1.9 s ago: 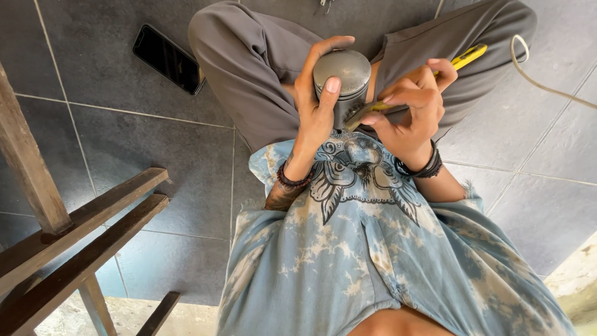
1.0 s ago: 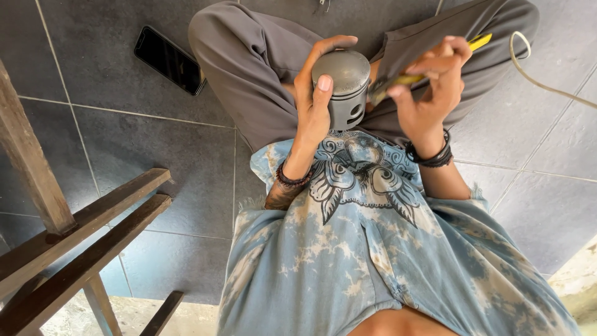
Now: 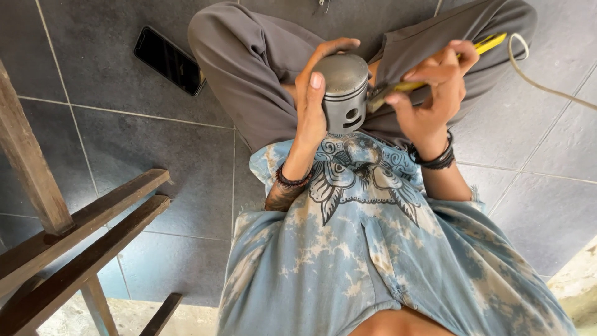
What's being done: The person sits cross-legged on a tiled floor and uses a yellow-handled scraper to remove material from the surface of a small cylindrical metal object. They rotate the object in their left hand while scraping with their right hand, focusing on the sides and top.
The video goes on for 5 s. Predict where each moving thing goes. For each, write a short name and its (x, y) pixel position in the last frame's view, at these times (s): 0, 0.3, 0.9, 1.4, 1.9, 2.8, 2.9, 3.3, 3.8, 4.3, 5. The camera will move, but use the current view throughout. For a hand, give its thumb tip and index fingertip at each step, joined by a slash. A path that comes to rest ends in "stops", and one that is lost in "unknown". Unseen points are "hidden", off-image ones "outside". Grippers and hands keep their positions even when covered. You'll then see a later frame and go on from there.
gray metal piston: (343, 91) (338, 91) (335, 84) (336, 71) (347, 63) (351, 60) (341, 62) (343, 66) (337, 65) (332, 59) (373, 69)
yellow-handled wire brush scraper: (434, 75) (424, 73) (426, 81) (424, 82) (401, 90) (382, 102) (373, 110) (375, 90) (392, 85) (370, 94) (402, 78)
left hand: (316, 76)/(356, 46) (309, 74)/(351, 47) (303, 70)/(340, 43) (314, 73)/(324, 28) (348, 78)/(317, 21) (367, 68)/(345, 27) (357, 71)/(330, 25) (351, 69)/(340, 29) (336, 53)/(337, 17) (335, 48)/(331, 10) (342, 73)/(367, 17)
right hand: (390, 101)/(412, 76) (387, 101)/(402, 75) (382, 107)/(398, 85) (375, 107)/(395, 83) (396, 88)/(406, 69) (389, 89)/(397, 78) (376, 99)/(382, 85) (382, 85)/(388, 69) (375, 79)/(383, 71) (360, 92)/(365, 77) (363, 103)/(392, 22)

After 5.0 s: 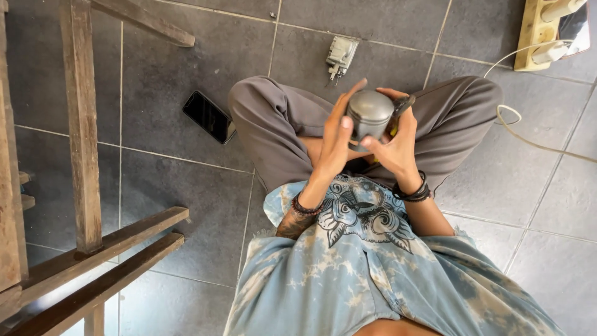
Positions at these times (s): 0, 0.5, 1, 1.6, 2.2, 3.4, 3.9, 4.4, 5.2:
gray metal piston: (369, 119) (373, 122) (381, 126) (388, 122) (380, 125) (359, 124) (368, 125) (363, 123) (353, 112)
yellow-handled wire brush scraper: (393, 126) (395, 129) (405, 132) (410, 131) (412, 127) (403, 153) (406, 148) (397, 143) (395, 151)
left hand: (345, 119)/(364, 84) (366, 91)/(336, 35) (381, 40)/outside (370, 82)/(350, 31) (387, 147)/(384, 86) (379, 127)/(374, 105) (386, 131)/(380, 108) (387, 130)/(375, 102) (366, 114)/(364, 92)
right hand: (362, 142)/(383, 89) (373, 131)/(380, 97) (379, 135)/(392, 101) (388, 131)/(399, 99) (384, 151)/(386, 102) (384, 146)/(388, 141) (390, 141)/(392, 138) (393, 137)/(394, 119) (394, 148)/(395, 129)

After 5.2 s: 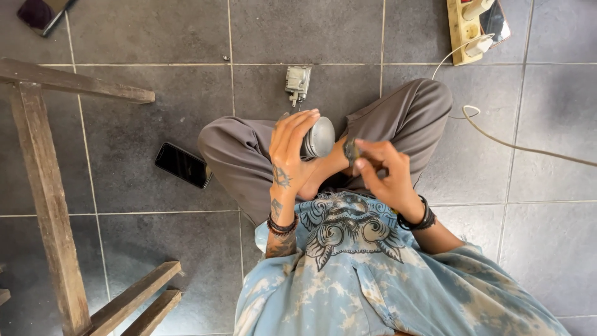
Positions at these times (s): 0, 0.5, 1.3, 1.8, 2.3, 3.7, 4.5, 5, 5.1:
gray metal piston: (313, 136) (325, 144) (317, 141) (326, 144) (324, 144) (321, 143) (316, 142) (316, 141) (311, 140)
yellow-handled wire brush scraper: (362, 162) (362, 151) (358, 167) (362, 156) (359, 158) (350, 153) (349, 148) (346, 154) (345, 162)
left hand: (326, 135)/(319, 117) (342, 142)/(335, 123) (338, 143)/(326, 120) (349, 149)/(335, 126) (353, 148)/(331, 125) (333, 143)/(329, 125) (329, 143)/(322, 122) (329, 144)/(323, 121) (325, 142)/(318, 121)
right hand: (361, 160)/(357, 143) (354, 143)/(351, 124) (348, 160)/(344, 143) (354, 145)/(350, 127) (350, 152)/(346, 133) (340, 147)/(336, 132) (339, 143)/(335, 131) (337, 151)/(334, 138) (334, 157)/(330, 144)

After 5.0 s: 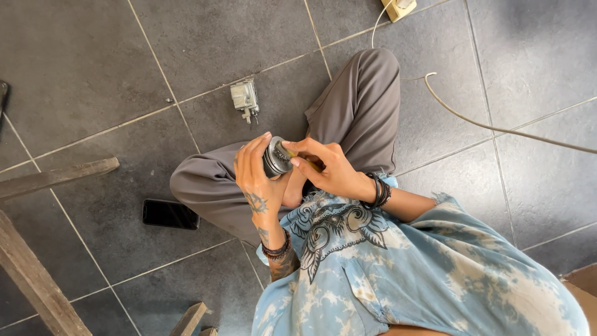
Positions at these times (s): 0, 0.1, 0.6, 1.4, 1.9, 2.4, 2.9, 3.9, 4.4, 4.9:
yellow-handled wire brush scraper: (304, 160) (306, 168) (305, 173) (303, 162) (308, 163) (310, 159) (316, 176) (316, 156) (314, 162) (317, 171)
left hand: (288, 154)/(270, 137) (283, 153)/(265, 139) (280, 152)/(261, 139) (284, 156)/(263, 141) (287, 160)/(266, 144) (297, 161)/(266, 142) stops
right hand: (295, 160)/(287, 149) (294, 167)/(285, 157) (291, 173)/(287, 166) (291, 163)/(282, 154) (294, 165)/(283, 154) (300, 158)/(293, 145) (304, 177)/(301, 166) (306, 153)/(304, 144) (306, 159)/(304, 152) (304, 174)/(298, 162)

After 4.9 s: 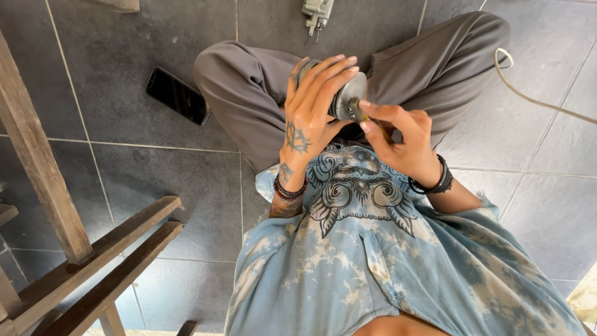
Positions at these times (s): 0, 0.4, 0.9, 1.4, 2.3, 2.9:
yellow-handled wire brush scraper: (381, 127) (387, 115) (419, 90) (414, 90) (409, 90) (408, 97)
right hand: (364, 123)/(365, 107) (374, 110)/(363, 96) (392, 79)/(375, 80) (389, 79)/(369, 82) (386, 84)/(371, 83) (387, 91)/(377, 88)

